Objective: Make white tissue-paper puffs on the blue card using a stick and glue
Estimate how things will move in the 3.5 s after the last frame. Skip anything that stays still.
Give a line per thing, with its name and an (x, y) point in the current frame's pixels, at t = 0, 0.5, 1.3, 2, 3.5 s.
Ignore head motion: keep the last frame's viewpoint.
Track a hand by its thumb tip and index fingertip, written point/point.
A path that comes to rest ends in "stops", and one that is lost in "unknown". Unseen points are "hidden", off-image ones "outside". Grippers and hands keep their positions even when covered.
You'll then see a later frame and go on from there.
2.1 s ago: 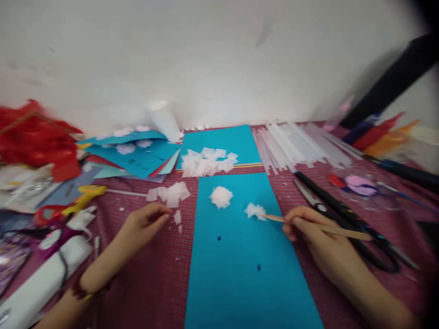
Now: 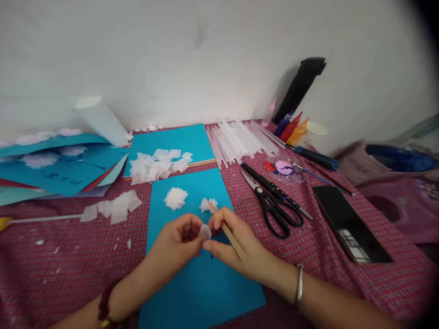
flat wooden stick: (226, 230) (236, 216) (228, 216) (244, 212) (251, 212)
white tissue square: (205, 232) (189, 216) (188, 202) (208, 205) hidden
left hand: (209, 233)/(202, 235) (193, 212)/(185, 218) (187, 199)/(186, 203) (204, 206)/(208, 201) (85, 204)/(90, 205)
right hand: (206, 243)/(217, 232) (226, 221)/(216, 216) (220, 216)/(214, 219) (227, 208)/(222, 214) (229, 207)/(228, 212)

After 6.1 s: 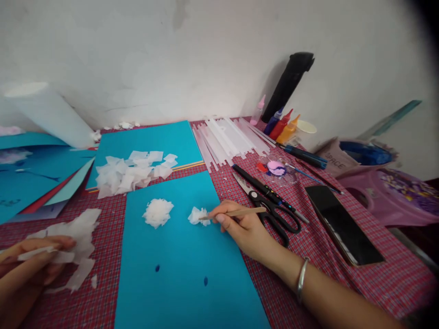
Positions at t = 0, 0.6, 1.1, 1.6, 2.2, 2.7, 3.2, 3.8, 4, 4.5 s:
flat wooden stick: (237, 214) (235, 216) (239, 217) (240, 218) (234, 241) (242, 218) (240, 214) (249, 214) (246, 219) (239, 227)
white tissue square: hidden hidden (68, 246) (63, 241) (128, 307) (172, 233) (188, 239) (200, 222) (200, 223) (198, 219)
right hand: (218, 215)/(210, 219) (220, 217)/(213, 223) (217, 218)/(210, 219) (222, 220)/(220, 224) (214, 246)/(208, 249) (226, 219)/(221, 222) (225, 215)/(218, 214) (231, 213)/(224, 215) (228, 220)/(221, 222) (219, 226)/(211, 229)

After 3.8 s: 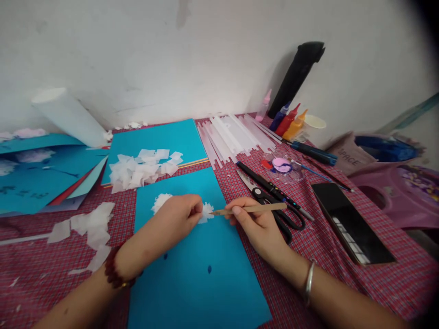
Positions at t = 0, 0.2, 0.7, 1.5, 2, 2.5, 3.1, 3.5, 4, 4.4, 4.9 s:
flat wooden stick: (250, 209) (247, 214) (240, 222) (239, 217) (240, 211) (243, 209) (241, 210) stops
white tissue square: (145, 257) (145, 257) (145, 257) (145, 257) (146, 255) (166, 241) (194, 218) (196, 225) (198, 217) (194, 220) (204, 217)
left hand: (196, 213)/(197, 219) (199, 212)/(200, 217) (199, 203)/(200, 208) (130, 252)/(139, 252) (145, 250)/(139, 257) (162, 239)/(155, 244) (192, 218)/(197, 217) (193, 220)/(193, 227) (193, 217)/(191, 220) (194, 214)/(195, 220) (200, 213)/(206, 209)
right hand: (232, 209)/(225, 210) (229, 214)/(223, 216) (221, 221)/(213, 223) (222, 218)/(218, 223) (224, 210)/(217, 211) (227, 208)/(221, 211) (224, 209)/(217, 210) stops

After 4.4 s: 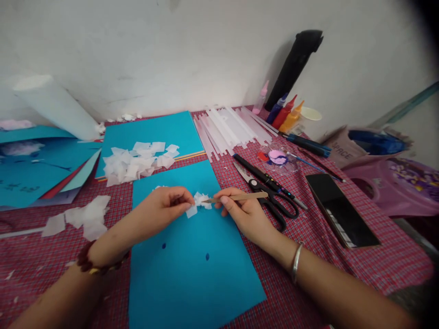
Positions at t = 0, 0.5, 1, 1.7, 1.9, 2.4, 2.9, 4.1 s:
flat wooden stick: (237, 197) (236, 197) (239, 207) (231, 215) (236, 202) (244, 196) (243, 205) (244, 191)
white tissue square: (191, 210) (202, 208) (202, 205) hidden hidden hidden hidden hidden
white tissue square: hidden hidden hidden hidden hidden (93, 254) (90, 253) (173, 197)
left hand: (191, 205)/(193, 210) (197, 204)/(204, 201) (196, 203)/(202, 197) (189, 187)/(190, 186) (164, 192)/(166, 191) (70, 262)/(76, 266) (93, 252)/(84, 266) (173, 201)/(161, 206)
right hand: (221, 198)/(215, 199) (221, 198)/(215, 200) (222, 205)/(213, 208) (214, 213)/(203, 216) (223, 200)/(216, 205) (226, 198)/(222, 202) (223, 206)/(219, 207) (230, 199)/(222, 199)

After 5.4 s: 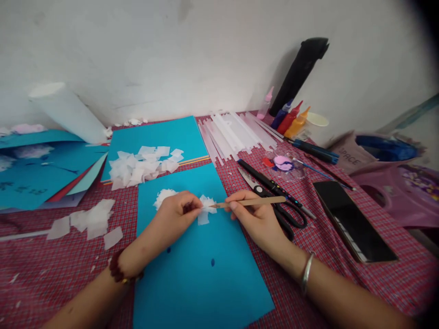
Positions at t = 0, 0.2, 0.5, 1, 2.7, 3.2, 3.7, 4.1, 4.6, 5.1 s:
flat wooden stick: (248, 202) (246, 210) (252, 215) (238, 226) (239, 211) (236, 205) (234, 204) (236, 204) (250, 209) (242, 220)
white tissue square: (113, 238) (113, 238) (113, 238) (113, 238) (140, 207) (195, 214) (202, 226) (208, 219) (208, 217) hidden
left hand: (199, 209)/(202, 213) (199, 208)/(201, 211) (198, 207)/(201, 211) (200, 196)/(202, 194) (134, 212)/(130, 221) (193, 212)/(189, 216) (200, 223)/(209, 225) (206, 215)/(206, 223) (205, 211)/(204, 210) (199, 198)/(202, 201)
right hand: (231, 205)/(227, 206) (227, 211)/(223, 213) (230, 214)/(225, 217) (218, 220)/(210, 223) (223, 213)/(218, 215) (222, 207)/(214, 207) (223, 206)/(215, 208) (223, 206)/(216, 206) (232, 210)/(228, 217) (224, 217)/(215, 221)

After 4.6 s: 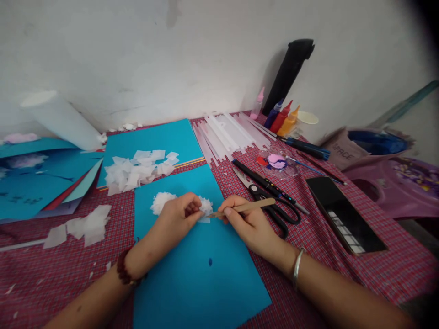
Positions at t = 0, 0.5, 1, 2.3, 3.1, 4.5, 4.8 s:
flat wooden stick: (244, 207) (237, 219) (250, 201) (242, 209) (238, 212) (150, 296) (143, 290)
white tissue square: hidden hidden hidden hidden hidden (110, 305) (89, 314)
left hand: (201, 212)/(200, 211) (194, 200)/(198, 202) (189, 202)/(195, 202) (79, 244)/(92, 222) (70, 259)/(59, 267) (117, 296)/(138, 248) (86, 288)/(107, 275)
right hand: (227, 209)/(223, 216) (219, 217)/(210, 221) (233, 202)/(226, 210) (222, 215)/(221, 218) (220, 217)/(218, 220) (104, 309)/(124, 293) (98, 306)/(121, 290)

